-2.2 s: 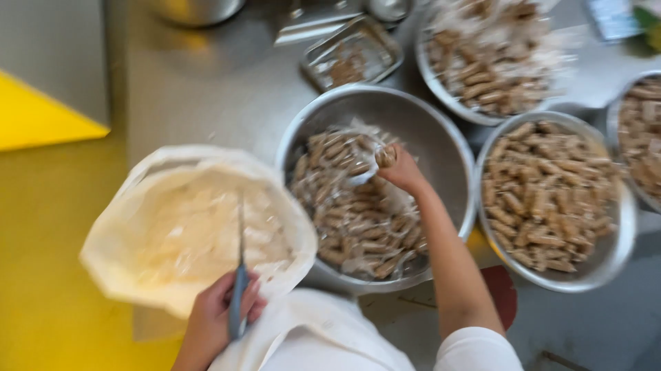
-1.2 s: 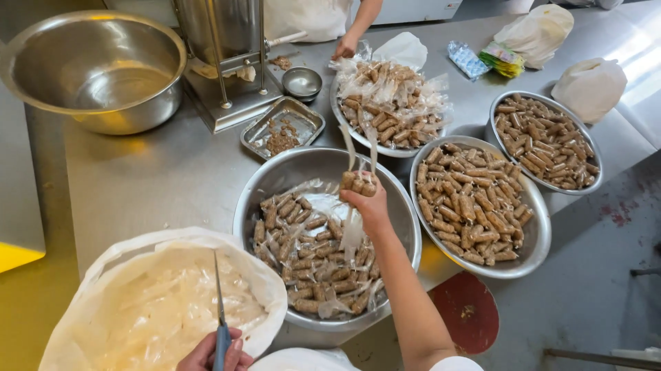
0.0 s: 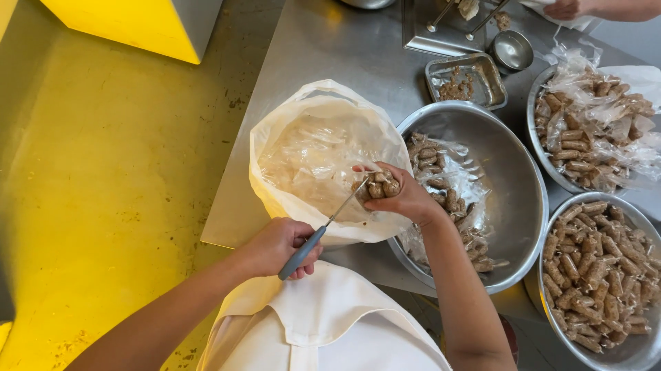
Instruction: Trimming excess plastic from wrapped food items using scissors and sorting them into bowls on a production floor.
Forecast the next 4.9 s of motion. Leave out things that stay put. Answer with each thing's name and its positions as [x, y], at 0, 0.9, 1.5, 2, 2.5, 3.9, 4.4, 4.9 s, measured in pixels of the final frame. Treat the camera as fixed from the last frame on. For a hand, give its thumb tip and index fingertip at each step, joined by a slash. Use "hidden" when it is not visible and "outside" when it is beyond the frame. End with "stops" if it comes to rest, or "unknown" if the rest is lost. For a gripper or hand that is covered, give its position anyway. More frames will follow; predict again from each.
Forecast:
grey-handled scissors: [324, 228] [319, 228] [310, 227] [305, 220] [356, 242] [346, 229] [343, 232] [310, 231]
bunch of wrapped sausages: [377, 187] [365, 185] [369, 184] [374, 182] [414, 157] [398, 177] [399, 179] [554, 241]
left hand: [320, 259]/[320, 257] [314, 259]/[315, 254] [307, 256]/[307, 256] [306, 247]/[305, 250] [360, 269]/[358, 282] [353, 249]/[353, 259] [352, 253]/[352, 264] [312, 245]/[316, 257]
right hand: [362, 211]/[359, 172] [362, 198]/[355, 172] [374, 189]/[365, 170] [371, 194]/[367, 170] [412, 150]/[413, 138] [392, 173]/[395, 166] [378, 180]/[402, 167] [584, 239]/[571, 238]

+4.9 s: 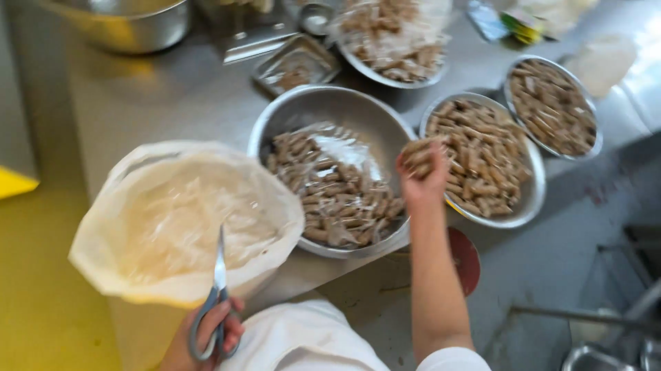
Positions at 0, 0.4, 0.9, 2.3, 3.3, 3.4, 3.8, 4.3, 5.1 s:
grey-handled scissors: [219, 289] [239, 269] [287, 261] [301, 233] [298, 232] [299, 229] [286, 223] [279, 230] [227, 291]
bunch of wrapped sausages: hidden hidden hidden hidden [352, 114] [322, 125] [306, 147] [347, 146] [268, 209]
left hand: [227, 300]/[241, 306] [249, 286]/[258, 295] [296, 281]/[300, 290] [319, 242]/[320, 244] [317, 243]/[317, 244] [316, 239]/[317, 241] [302, 232]/[306, 235] [294, 254]/[290, 234] [239, 320]/[230, 322]
right hand: [435, 144]/[428, 148] [332, 302]/[328, 306] [318, 318]/[318, 320] [335, 153]/[326, 140] [347, 131]/[340, 112] [326, 131]/[317, 123] [316, 156]/[305, 141] [334, 167]/[335, 144] [272, 231]/[263, 212]

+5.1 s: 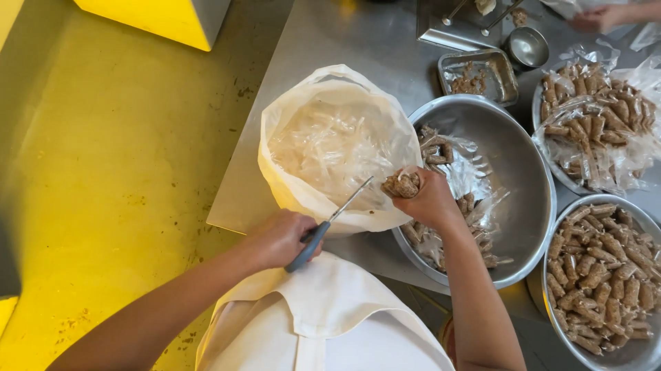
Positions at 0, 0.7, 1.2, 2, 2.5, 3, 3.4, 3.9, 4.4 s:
grey-handled scissors: [326, 224] [322, 222] [326, 219] [359, 233] [368, 228] [362, 226] [361, 217] stops
bunch of wrapped sausages: [402, 184] [382, 181] [374, 180] [446, 148] [435, 155] [437, 161] [426, 164] [428, 167] [423, 171]
left hand: [322, 252]/[311, 248] [316, 249]/[307, 245] [321, 248]/[320, 249] [358, 261]/[358, 271] [367, 251]/[361, 265] [361, 250]/[358, 262] [362, 243]/[359, 252] stops
right hand: [393, 205]/[394, 184] [395, 190]/[392, 176] [388, 169]/[385, 170] [441, 142]/[443, 130] [434, 148]/[434, 134] [436, 154]/[438, 143] [425, 158]/[422, 147] [430, 162]/[427, 150] [413, 164]/[412, 154]

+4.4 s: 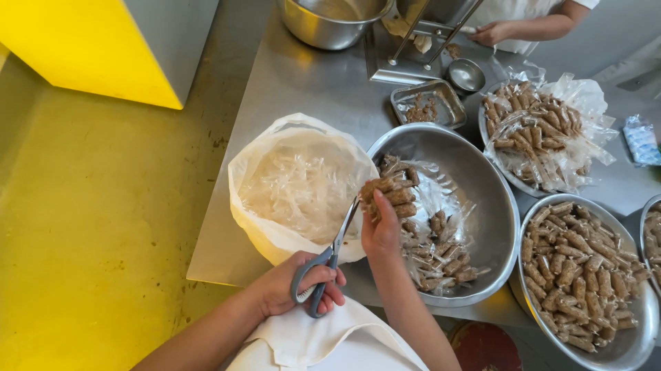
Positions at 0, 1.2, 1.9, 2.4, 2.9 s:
grey-handled scissors: [334, 249] hidden hidden [413, 244] [417, 248]
left hand: [335, 272]/[339, 285] [439, 231]/[433, 243] [425, 166]/[426, 164] [420, 259]/[409, 253] [420, 260]/[414, 262]
right hand: [377, 193]/[376, 184] [557, 279]/[586, 285] [560, 283]/[593, 279] [480, 260]/[500, 253] [482, 266]/[488, 261]

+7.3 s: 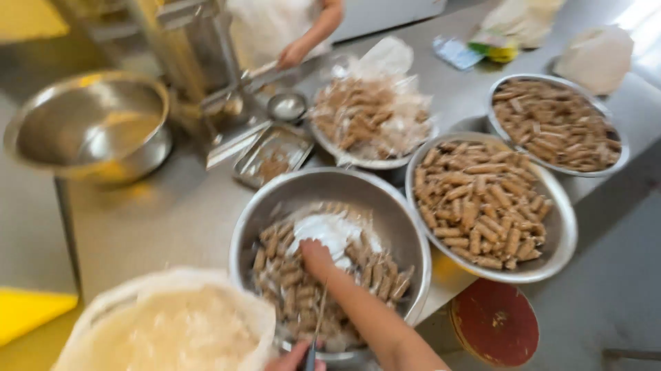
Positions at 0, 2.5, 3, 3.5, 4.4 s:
grey-handled scissors: [313, 343] [292, 360] outside outside outside
bunch of wrapped sausages: hidden [358, 227] [269, 300] [231, 332] [199, 340]
left hand: [322, 361]/[321, 342] outside/[301, 369] outside outside outside
right hand: [309, 256]/[303, 249] [352, 237]/[351, 226] [258, 328]/[257, 293] [230, 368]/[213, 335] [198, 370]/[194, 336]

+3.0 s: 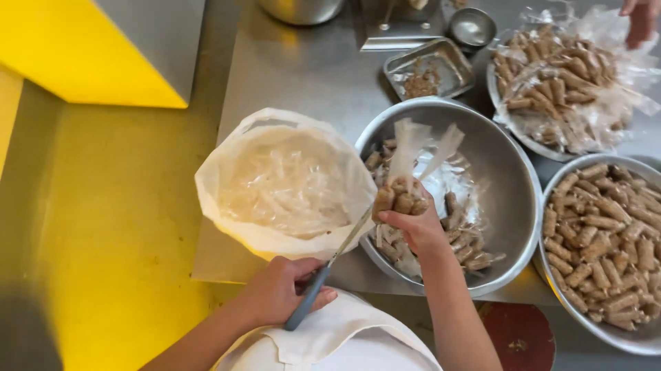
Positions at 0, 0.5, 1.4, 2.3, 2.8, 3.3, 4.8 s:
grey-handled scissors: [326, 268] [305, 257] [287, 271] [284, 263] [284, 261] [279, 262] [316, 256]
bunch of wrapped sausages: [401, 200] [359, 204] [328, 194] [330, 200] [330, 210] [331, 218] [360, 159]
left hand: [332, 295]/[323, 287] [300, 283]/[295, 283] [285, 303]/[284, 297] [282, 293]/[281, 293] [281, 288]/[278, 289] [274, 291]/[268, 290] [323, 284]/[325, 290]
right hand: [381, 215]/[390, 188] [345, 230]/[342, 197] [317, 215]/[324, 189] [334, 214]/[331, 191] [339, 219]/[330, 199] [340, 235]/[327, 211] [356, 153]/[357, 145]

